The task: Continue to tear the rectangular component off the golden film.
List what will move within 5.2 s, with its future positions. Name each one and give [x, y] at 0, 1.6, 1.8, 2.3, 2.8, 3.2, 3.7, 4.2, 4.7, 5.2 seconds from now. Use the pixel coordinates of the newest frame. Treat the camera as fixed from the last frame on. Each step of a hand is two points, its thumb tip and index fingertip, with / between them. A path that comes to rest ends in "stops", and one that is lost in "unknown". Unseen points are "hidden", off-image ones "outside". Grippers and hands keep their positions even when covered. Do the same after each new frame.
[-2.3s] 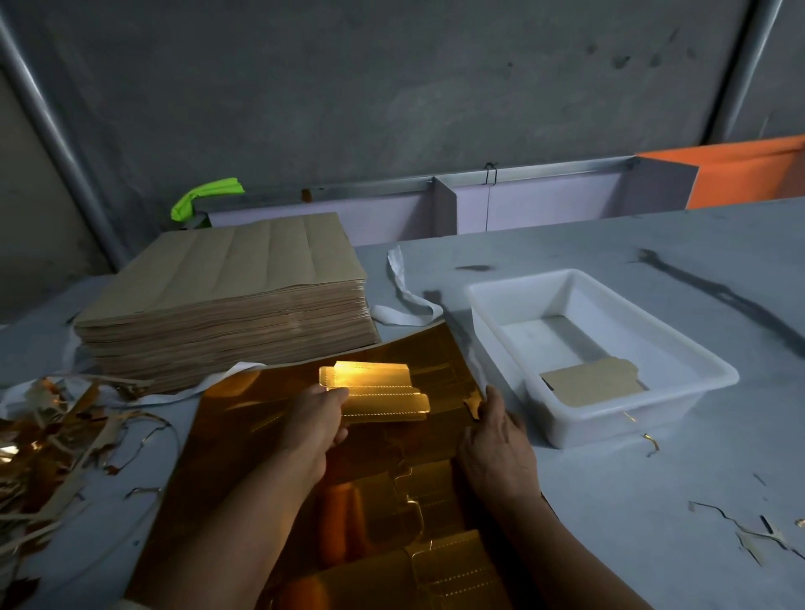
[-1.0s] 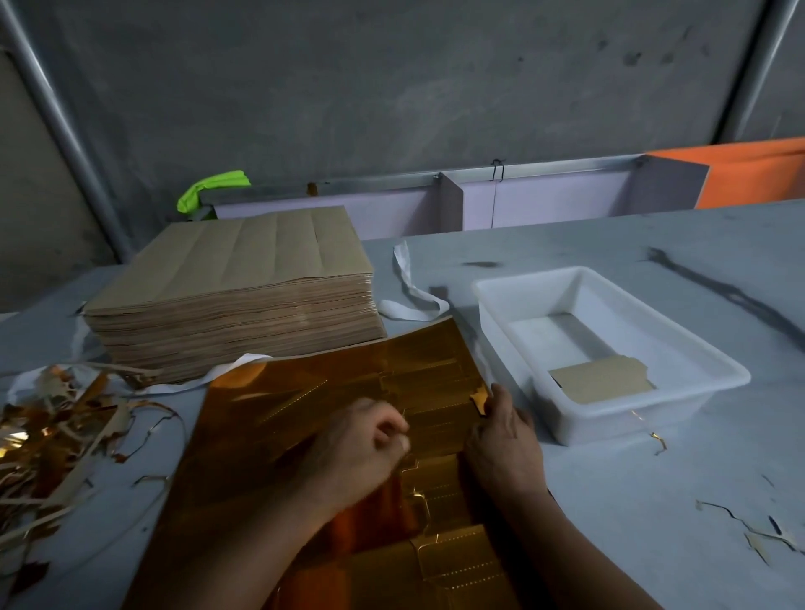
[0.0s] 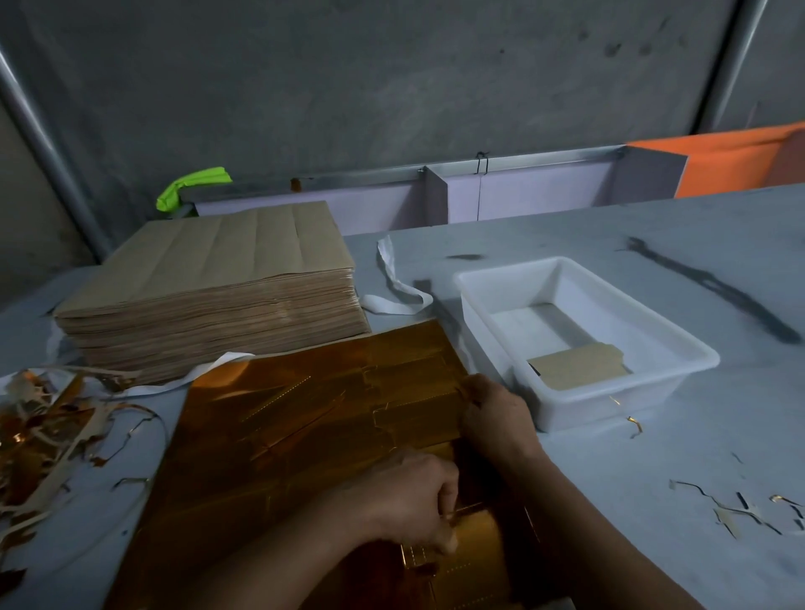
golden rectangular die-cut piece: [463, 551] [477, 537] [478, 538] [480, 543] [486, 531] [493, 526] [475, 477] [470, 486] [429, 471] [410, 462]
left hand: [461, 540]/[457, 510] outside/[414, 474] outside/[414, 475] outside/[412, 475] outside/[417, 478] outside/[417, 481] outside/[417, 478] [440, 449]/[420, 449] [388, 449]/[390, 448] [366, 434]/[368, 434]
right hand: [469, 400]/[461, 376] [438, 512]/[433, 502] [439, 510]/[432, 503] [439, 503]/[434, 506] [440, 492]/[438, 501] [456, 472]/[456, 475] [448, 434]/[450, 446] [444, 440]/[441, 450] [474, 387]/[467, 406] [463, 395]/[484, 439]

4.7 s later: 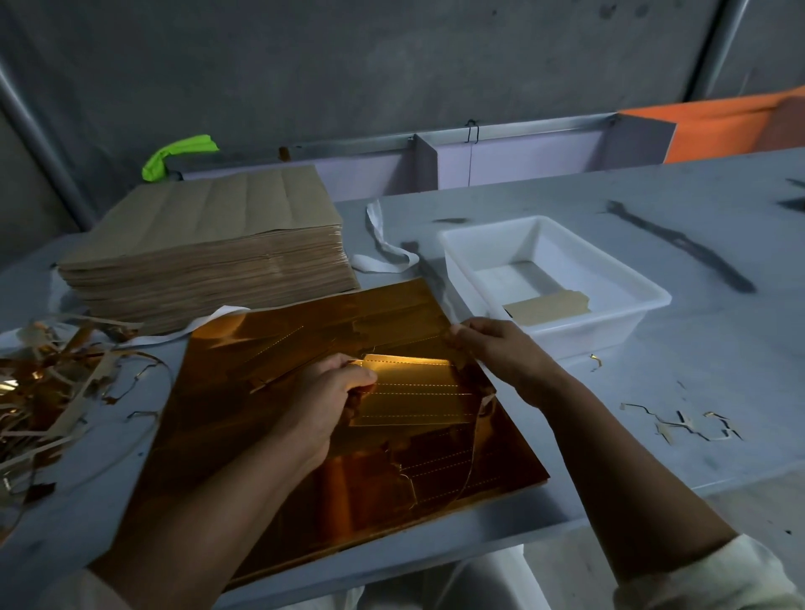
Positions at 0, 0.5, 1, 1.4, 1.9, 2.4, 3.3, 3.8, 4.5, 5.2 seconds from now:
golden rectangular die-cut piece: [409, 390] [392, 383] [379, 374] [329, 336] [278, 349] stops
left hand: [373, 376]/[375, 374] [354, 363]/[355, 363] [339, 357]/[339, 355] [291, 341]/[289, 335] [242, 340]/[247, 341] [248, 353]/[221, 339] [379, 341]/[362, 316] [374, 334]/[364, 323] [351, 325]/[353, 328] [349, 323]/[354, 320]
right hand: [450, 323]/[444, 341] [441, 331]/[459, 369] [444, 376]/[469, 407] [428, 367]/[444, 384] [399, 357]/[405, 362] [397, 357]/[404, 354] [409, 353]/[411, 347] [408, 354]/[410, 349] [392, 332]/[392, 318] [374, 335]/[377, 329]

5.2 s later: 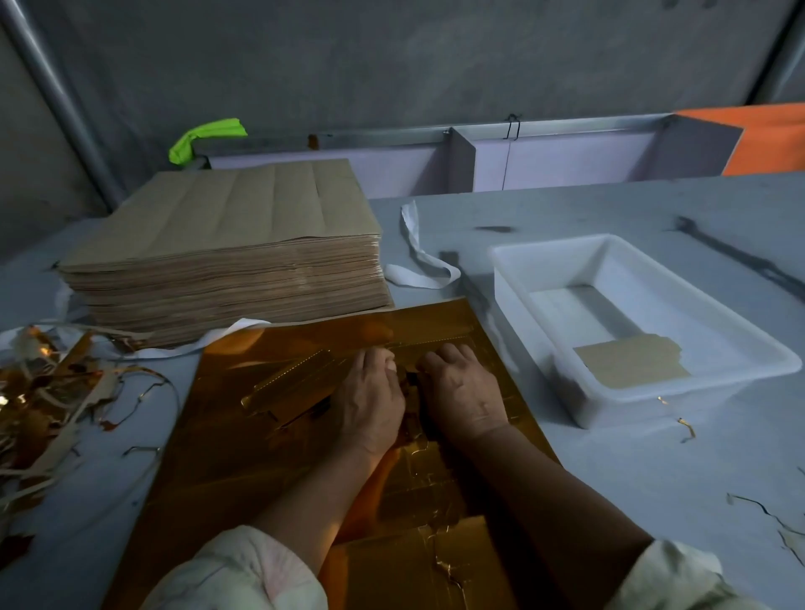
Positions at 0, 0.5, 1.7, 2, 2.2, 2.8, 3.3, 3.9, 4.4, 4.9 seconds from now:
golden rectangular die-cut piece: [440, 363] [440, 360] [450, 343] [452, 341] [452, 341] [442, 345] [439, 345] [439, 344] [434, 343] [429, 340]
left hand: [386, 356]/[390, 350] [398, 379]/[379, 328] [407, 369]/[403, 336] [398, 369]/[393, 323] [406, 328]/[399, 327] [418, 358]/[419, 362] [416, 356]/[416, 356] [413, 353]/[416, 357] [405, 350]/[411, 357] [400, 347]/[407, 353]
right hand: [413, 371]/[416, 363] [424, 368]/[427, 359] [455, 347]/[450, 358] [459, 344]/[456, 354] [450, 347]/[447, 352] [453, 344]/[462, 328] [449, 344]/[468, 335] [450, 343]/[471, 333] [450, 344]/[466, 341] [451, 343]/[468, 334]

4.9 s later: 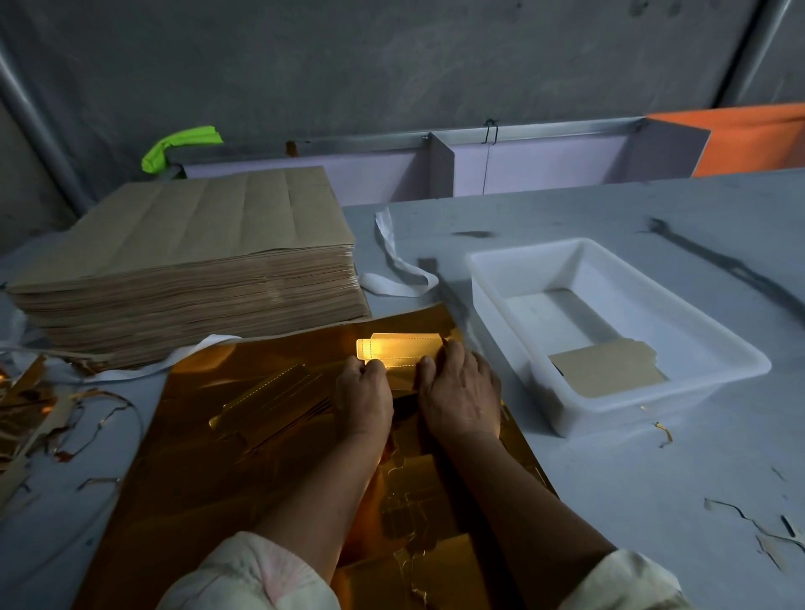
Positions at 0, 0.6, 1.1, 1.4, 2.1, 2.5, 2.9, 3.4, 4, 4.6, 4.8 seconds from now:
golden rectangular die-cut piece: [402, 353] [399, 344] [375, 350] [310, 358] [267, 393] [260, 390] stops
left hand: [375, 360]/[382, 366] [376, 354]/[381, 355] [345, 348]/[349, 350] [278, 364]/[273, 359] [250, 405]/[219, 392] [262, 387]/[206, 352] [371, 370]/[354, 320] [395, 357]/[379, 323] [393, 359]/[366, 322] [394, 358]/[362, 317] [395, 357]/[361, 317]
right hand: [427, 354]/[445, 344] [424, 354]/[438, 346] [421, 357]/[432, 350] [420, 356]/[438, 341] [418, 358]/[436, 345] [418, 360]/[433, 349] [417, 364]/[430, 346] [412, 368]/[426, 348] [397, 343]/[417, 315] [389, 343]/[405, 329] [391, 337]/[396, 325]

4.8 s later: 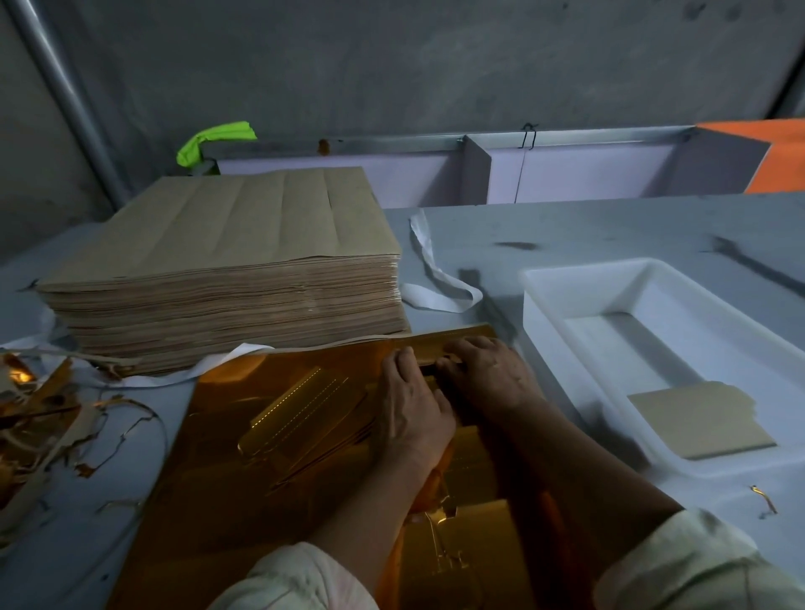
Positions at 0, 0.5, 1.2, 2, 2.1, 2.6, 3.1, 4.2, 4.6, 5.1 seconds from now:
golden rectangular die-cut piece: [453, 357] [450, 355] [440, 350] [451, 349] [452, 347] [450, 343] [448, 340] [445, 342] [441, 342] [435, 341]
left hand: [440, 382]/[405, 335] [441, 387]/[406, 338] [439, 388]/[397, 337] [419, 361]/[400, 343] [418, 360]/[398, 342] [419, 360]/[393, 341] [414, 367]/[392, 341] [437, 352]/[439, 353] [437, 357]/[438, 353] [427, 352]/[427, 347]
right hand: [435, 358]/[440, 344] [429, 367]/[439, 352] [437, 356]/[445, 344] [440, 355]/[446, 358] [440, 354]/[446, 358] [447, 352]/[451, 354] [456, 346]/[461, 351] [462, 332]/[469, 338] stops

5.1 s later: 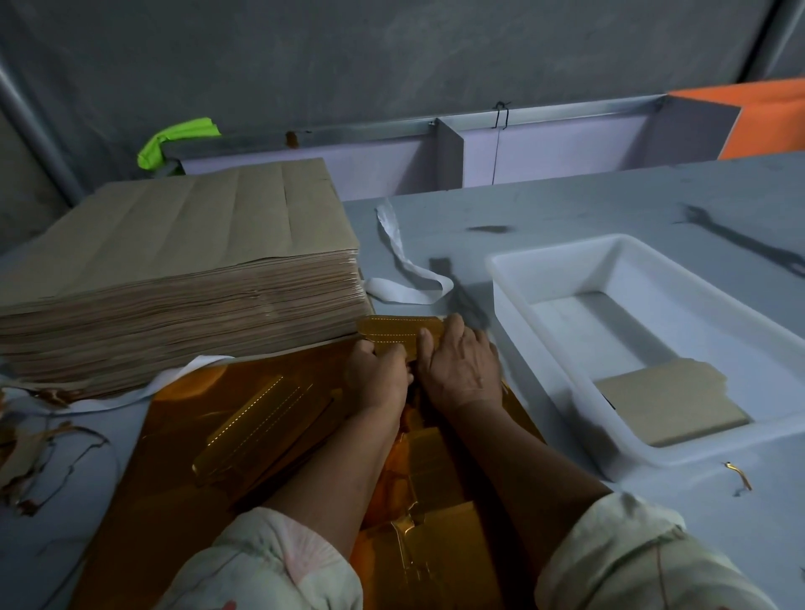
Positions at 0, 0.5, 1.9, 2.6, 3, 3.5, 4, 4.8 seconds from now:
golden rectangular die-cut piece: [401, 337] [395, 318] [260, 420] [262, 421] [296, 423] [302, 423] [308, 420] [388, 391]
left hand: [394, 349]/[394, 344] [396, 339]/[399, 338] [260, 432]/[264, 440] [278, 420]/[202, 386] [316, 472]/[256, 380] [316, 465]/[269, 397] [321, 463]/[274, 393] [417, 415]/[342, 370]
right hand: [424, 326]/[441, 330] [423, 326]/[431, 327] [407, 391]/[411, 390] [408, 389]/[413, 390] [406, 389]/[412, 390] [407, 390]/[412, 390] [406, 389]/[411, 387] [404, 359]/[406, 380]

